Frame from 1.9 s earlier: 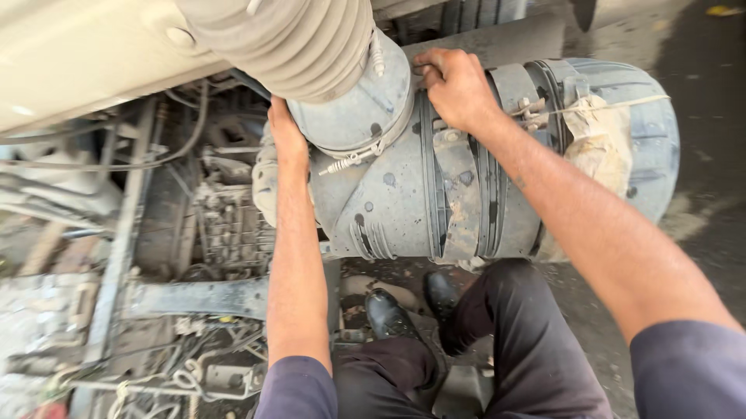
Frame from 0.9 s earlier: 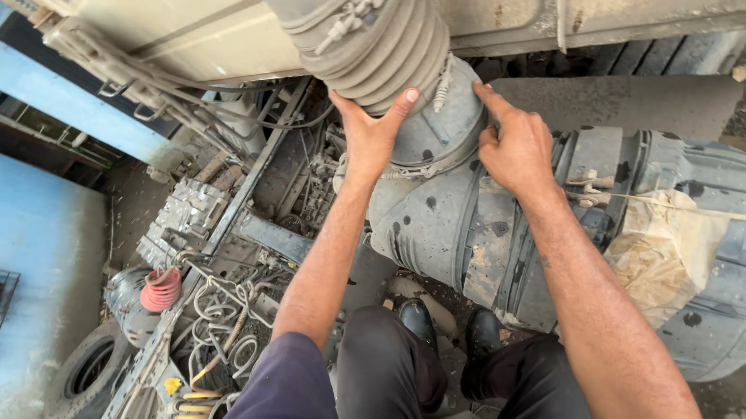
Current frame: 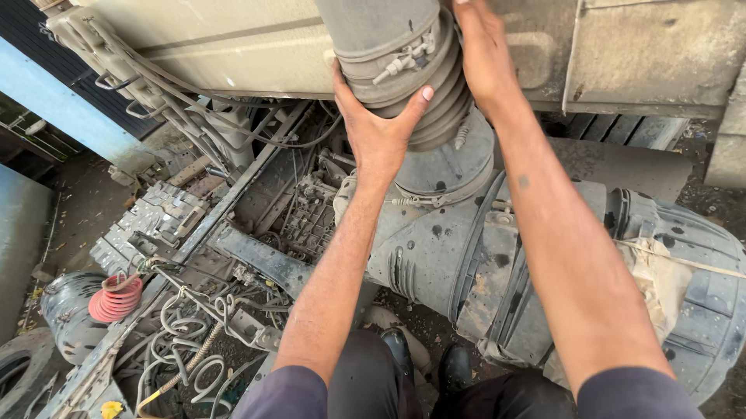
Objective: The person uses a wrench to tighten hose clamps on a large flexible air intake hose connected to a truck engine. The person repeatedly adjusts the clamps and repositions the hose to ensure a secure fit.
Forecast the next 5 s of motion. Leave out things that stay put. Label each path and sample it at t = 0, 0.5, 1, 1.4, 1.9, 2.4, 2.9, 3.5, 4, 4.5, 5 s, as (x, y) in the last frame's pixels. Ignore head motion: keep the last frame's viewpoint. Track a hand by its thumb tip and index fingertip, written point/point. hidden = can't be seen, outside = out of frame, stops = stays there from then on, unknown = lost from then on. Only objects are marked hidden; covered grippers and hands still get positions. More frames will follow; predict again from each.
ribbed air intake hose with gray collar: (417, 99) (414, 100) (410, 105) (409, 119) (413, 114) (410, 115) (415, 97) (408, 95) (418, 115) (407, 111) (411, 102)
left hand: (429, 92)/(334, 59) (426, 97)/(326, 58) (372, 122)/(381, 101) (376, 112)/(401, 113) (385, 138)/(374, 117) (430, 153)/(416, 115) (435, 150)/(414, 119) (436, 157)/(414, 129) (439, 152)/(423, 120) (420, 145)/(385, 106) (371, 204)/(367, 190)
right hand: (463, 0)/outside (463, 13)/(434, 29) (483, 127)/(480, 101) (474, 115)/(462, 129) (488, 102)/(470, 111) (472, 73)/(453, 73) (463, 164)/(459, 81) (463, 148)/(479, 78) (454, 153)/(459, 88) (424, 148)/(447, 91) (427, 158)/(459, 99)

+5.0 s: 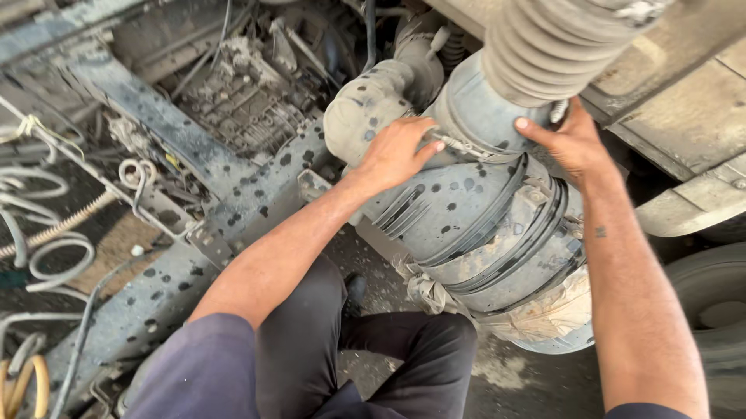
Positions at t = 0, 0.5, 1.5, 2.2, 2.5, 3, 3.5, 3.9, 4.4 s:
ribbed air intake hose with gray collar: (536, 64) (526, 50) (527, 64) (525, 77) stops
metal hose clamp with spring bolt: (464, 148) (478, 154) (493, 147) (486, 149) (480, 149) (483, 151) stops
left hand: (442, 145)/(436, 126) (453, 170)/(458, 159) (478, 159)/(469, 150) (462, 154)/(451, 144) (471, 158)/(460, 144) (466, 150)/(456, 152) (467, 158)/(461, 154) (466, 157)/(468, 147) (467, 159)/(469, 146)
right hand: (514, 129)/(560, 90) (508, 118)/(543, 70) (522, 112)/(556, 87) (512, 144)/(564, 102) (493, 156)/(555, 102) (491, 155)/(557, 104) (490, 161)/(571, 110) stops

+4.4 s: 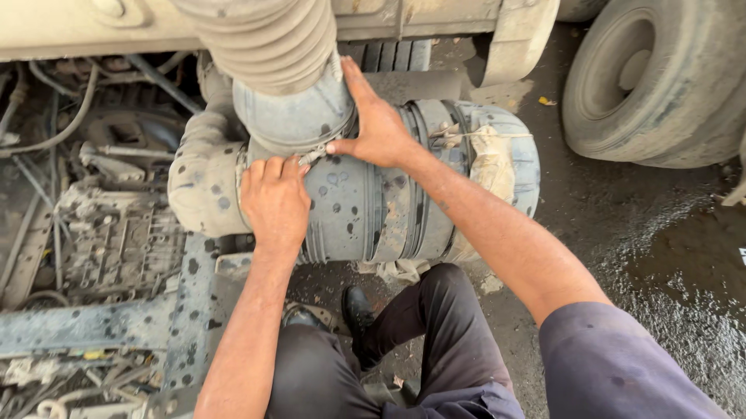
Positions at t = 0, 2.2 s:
left hand: (305, 170)/(295, 158) outside

